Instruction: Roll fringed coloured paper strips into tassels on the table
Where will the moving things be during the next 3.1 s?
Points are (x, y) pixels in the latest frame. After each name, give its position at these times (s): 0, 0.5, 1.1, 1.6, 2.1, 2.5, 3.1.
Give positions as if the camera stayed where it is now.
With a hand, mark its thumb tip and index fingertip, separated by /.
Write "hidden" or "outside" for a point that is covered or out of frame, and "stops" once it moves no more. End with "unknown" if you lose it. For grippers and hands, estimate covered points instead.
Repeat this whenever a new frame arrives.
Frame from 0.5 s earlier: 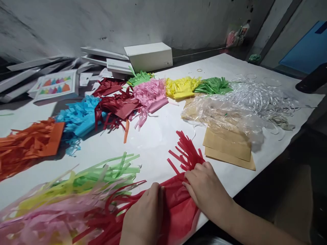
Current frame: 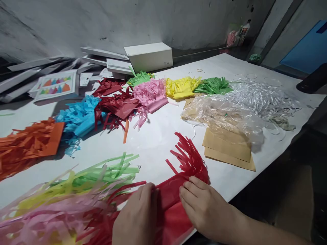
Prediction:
left hand: (153, 191)/(155, 194) (168, 215)/(173, 204) unknown
right hand: (187, 202)/(179, 202) (187, 198)/(178, 198) (188, 186)/(190, 191) (184, 179)/(183, 183) (178, 200)/(178, 205) (192, 198)/(186, 200) (181, 197)/(180, 204)

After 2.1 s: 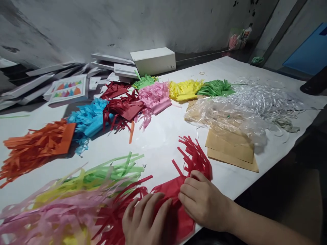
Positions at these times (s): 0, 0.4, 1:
right hand: (182, 198)/(181, 203) (195, 197)/(189, 199) (184, 195)/(183, 202)

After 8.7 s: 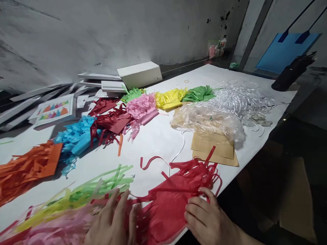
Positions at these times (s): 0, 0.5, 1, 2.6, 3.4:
red fringed paper sheet: (169, 204) (170, 200) (171, 196) (170, 197) (169, 192)
right hand: (190, 217)/(184, 220) (205, 187)/(203, 174) (182, 192)/(177, 199) (185, 186)/(186, 193) (185, 195)/(179, 197)

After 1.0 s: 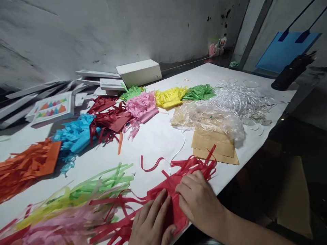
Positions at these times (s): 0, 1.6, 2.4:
left hand: (171, 222)/(170, 198) (156, 204)/(158, 209) (154, 193)/(153, 206)
right hand: (182, 190)/(178, 197) (186, 184)/(186, 191) (185, 194)/(179, 195)

